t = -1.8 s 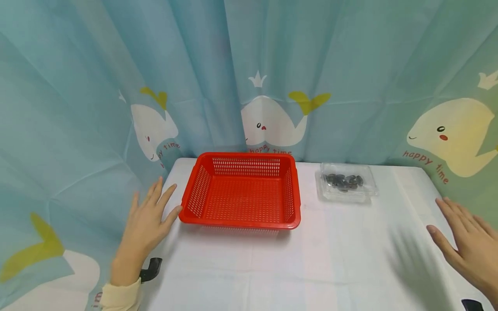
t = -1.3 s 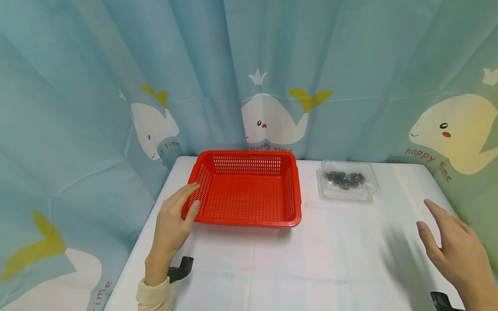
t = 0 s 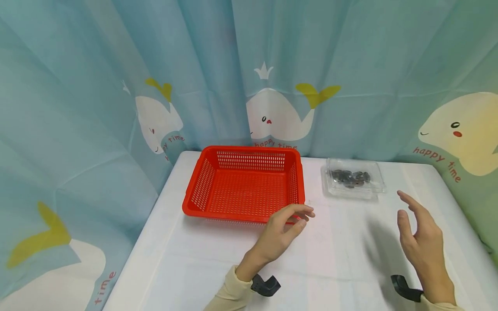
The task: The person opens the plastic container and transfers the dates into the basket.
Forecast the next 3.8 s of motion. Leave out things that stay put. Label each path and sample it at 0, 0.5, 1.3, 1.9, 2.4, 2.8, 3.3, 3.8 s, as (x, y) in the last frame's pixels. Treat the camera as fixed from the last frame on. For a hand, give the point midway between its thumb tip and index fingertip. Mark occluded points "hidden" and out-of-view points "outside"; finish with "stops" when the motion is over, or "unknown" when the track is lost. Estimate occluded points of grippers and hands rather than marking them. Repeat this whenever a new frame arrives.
left hand: (310, 217) (336, 221) (332, 196) (331, 187) (334, 186) (334, 186) (333, 189) (331, 196)
right hand: (402, 202) (395, 199) (384, 190) (388, 184) (386, 182) (389, 183) (389, 188) (388, 197)

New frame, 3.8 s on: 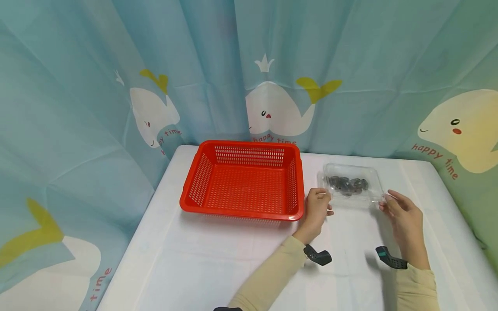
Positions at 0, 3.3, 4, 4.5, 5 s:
left hand: (330, 193) (387, 197) (367, 194) (363, 193) (358, 191)

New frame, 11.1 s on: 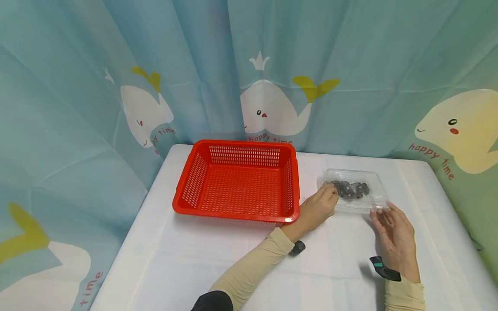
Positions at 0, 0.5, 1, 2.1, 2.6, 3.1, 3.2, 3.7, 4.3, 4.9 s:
left hand: (335, 200) (332, 194) (334, 195) (333, 161) (326, 168) (324, 170) (324, 170) (322, 173) (324, 175) (340, 177)

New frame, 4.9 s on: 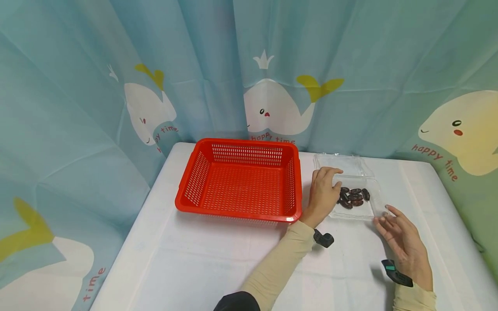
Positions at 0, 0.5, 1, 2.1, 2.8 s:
left hand: (342, 177) (362, 193) (363, 198) (363, 204) (363, 200)

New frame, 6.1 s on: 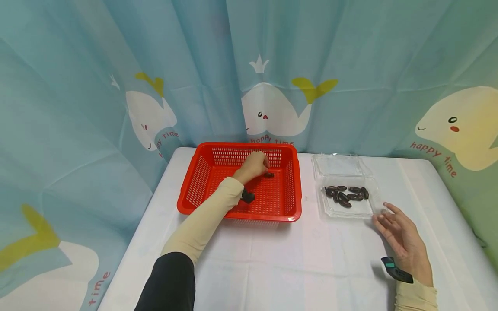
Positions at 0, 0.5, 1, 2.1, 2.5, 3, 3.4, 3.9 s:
left hand: (268, 168) (289, 160) (325, 169) (360, 193) (358, 198) stops

